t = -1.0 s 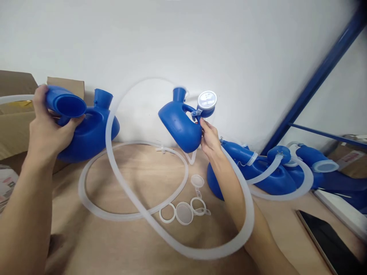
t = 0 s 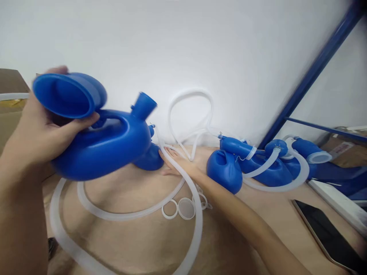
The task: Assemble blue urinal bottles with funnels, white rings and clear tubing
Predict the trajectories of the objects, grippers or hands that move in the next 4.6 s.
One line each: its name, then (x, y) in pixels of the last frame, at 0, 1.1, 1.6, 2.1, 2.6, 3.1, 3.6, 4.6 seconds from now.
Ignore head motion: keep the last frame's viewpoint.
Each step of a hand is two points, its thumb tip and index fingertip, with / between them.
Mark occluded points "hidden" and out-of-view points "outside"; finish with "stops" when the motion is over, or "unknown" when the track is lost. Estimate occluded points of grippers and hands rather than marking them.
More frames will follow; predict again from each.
blue urinal bottle: (104, 149) (143, 181) (144, 181) (145, 182) (144, 182) (144, 182) (143, 184) (150, 183)
blue funnel: (70, 95) (139, 155) (140, 155) (146, 155) (148, 155) (149, 155) (152, 155) (155, 154)
white plastic ring: (201, 202) (208, 170) (178, 155) (178, 157) (177, 157) (178, 156) hidden hidden
white plastic ring: (170, 209) (170, 209) (170, 209) (170, 209) (170, 209) (170, 210) (170, 178) (171, 159)
left hand: (102, 117)/(61, 68) (143, 169)/(149, 145) (149, 169)/(150, 152) (152, 164)/(152, 155) (154, 164)/(153, 154) (153, 167)/(150, 150) (156, 165)/(153, 151) (162, 165)/(157, 149)
right hand: (159, 174)/(157, 151) (211, 175)/(199, 159) (175, 157)/(171, 151) (168, 165)/(167, 150) (168, 165)/(166, 151) (173, 215)/(168, 202) (168, 191)/(174, 191) (165, 166)/(164, 152)

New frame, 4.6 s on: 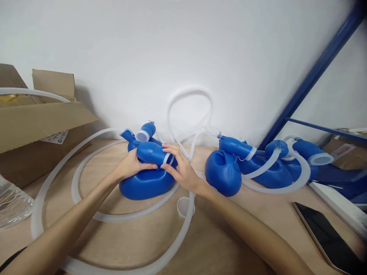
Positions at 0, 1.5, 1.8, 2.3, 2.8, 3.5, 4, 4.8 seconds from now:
blue urinal bottle: (146, 183) (146, 181) (148, 180) (148, 183) (146, 190) (151, 191) (152, 191) (158, 200)
blue funnel: (152, 154) (149, 151) (149, 151) (150, 156) (150, 164) (153, 157) (158, 158) (158, 160)
white plastic ring: (168, 159) (166, 154) (165, 153) (164, 164) (161, 175) (167, 165) (177, 162) (178, 162)
translucent cap with strap: (200, 176) (200, 176) (200, 176) (195, 173) (196, 157) (179, 160) (184, 162) (187, 163)
left hand: (159, 164)/(155, 149) (158, 159)/(149, 147) (157, 159)/(149, 146) (150, 163)/(148, 150) (144, 173)/(152, 152) (154, 159)/(145, 141) (160, 166)/(141, 148) (164, 166)/(141, 155)
right hand: (161, 166)/(160, 151) (156, 168)/(159, 140) (196, 170)/(194, 162) (197, 187)/(190, 170) (187, 162)/(183, 153) (168, 179)/(161, 146) (162, 166)/(169, 146) (166, 165)/(167, 147)

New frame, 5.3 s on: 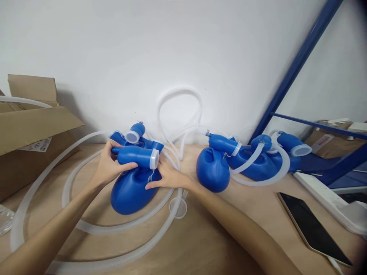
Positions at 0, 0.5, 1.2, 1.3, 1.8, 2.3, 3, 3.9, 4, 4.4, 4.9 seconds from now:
blue funnel: (135, 157) (142, 151) (144, 163) (145, 158) (136, 147) (146, 157) (126, 139) stops
white plastic ring: (153, 159) (163, 151) (178, 158) (174, 156) (161, 143) (166, 149) (142, 125) (148, 127) stops
translucent cap with strap: (155, 159) (167, 151) (182, 158) (178, 156) (164, 143) (170, 149) (144, 123) (150, 125) stops
left hand: (139, 162)/(121, 150) (146, 158)/(125, 148) (153, 168)/(127, 154) (150, 162)/(131, 154) (142, 149)/(124, 144) unknown

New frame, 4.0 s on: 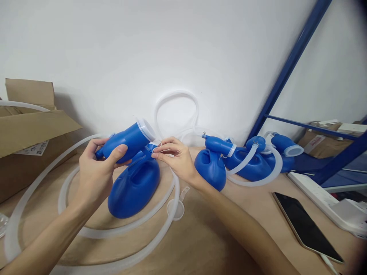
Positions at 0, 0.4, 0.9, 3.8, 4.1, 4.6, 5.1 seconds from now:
blue urinal bottle: (134, 189) (134, 189) (134, 189) (133, 192) (131, 196) (131, 197) (121, 183)
blue funnel: (126, 143) (124, 142) (124, 144) hidden (142, 156) (143, 158) (122, 158)
white plastic ring: (150, 144) (150, 144) (150, 144) hidden hidden (157, 148) (154, 160)
white plastic ring: (145, 130) (144, 130) (144, 131) hidden (153, 156) (150, 164) (115, 168)
translucent cap with strap: (147, 128) (146, 128) (147, 130) hidden (155, 156) (152, 165) (115, 170)
right hand: (150, 156)/(153, 151) (148, 157)/(150, 149) (147, 158)/(148, 149) (145, 182)/(142, 154) (145, 174)/(139, 163) (139, 176)/(146, 151) (188, 204)/(179, 189)

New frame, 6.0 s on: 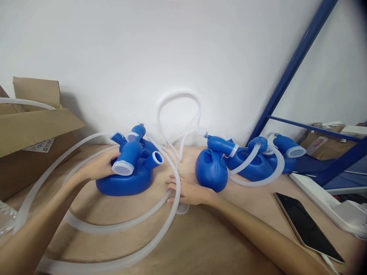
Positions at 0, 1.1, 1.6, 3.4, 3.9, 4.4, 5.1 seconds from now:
blue urinal bottle: (126, 179) (123, 184) stops
clear tube with connector cap: (109, 228) (152, 267) (198, 267) (211, 253) (211, 252) (207, 247) (207, 246)
white plastic ring: (158, 157) (155, 164) (155, 164) (151, 163) (151, 164) (151, 164) hidden
right hand: (169, 203)/(165, 192) (178, 170)/(174, 158) (172, 160)/(165, 156) (144, 166)/(153, 151) (139, 176)/(154, 158) (140, 174)/(151, 157) (141, 171)/(140, 165)

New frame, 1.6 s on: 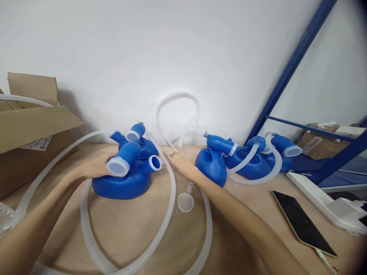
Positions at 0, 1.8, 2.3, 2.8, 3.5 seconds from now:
clear tube with connector cap: (198, 264) (211, 250) (211, 249) (207, 245) (207, 243)
right hand: (171, 159)/(164, 155) (145, 165)/(153, 150) (140, 175)/(154, 157) (140, 172)/(151, 156) (142, 170)/(140, 164)

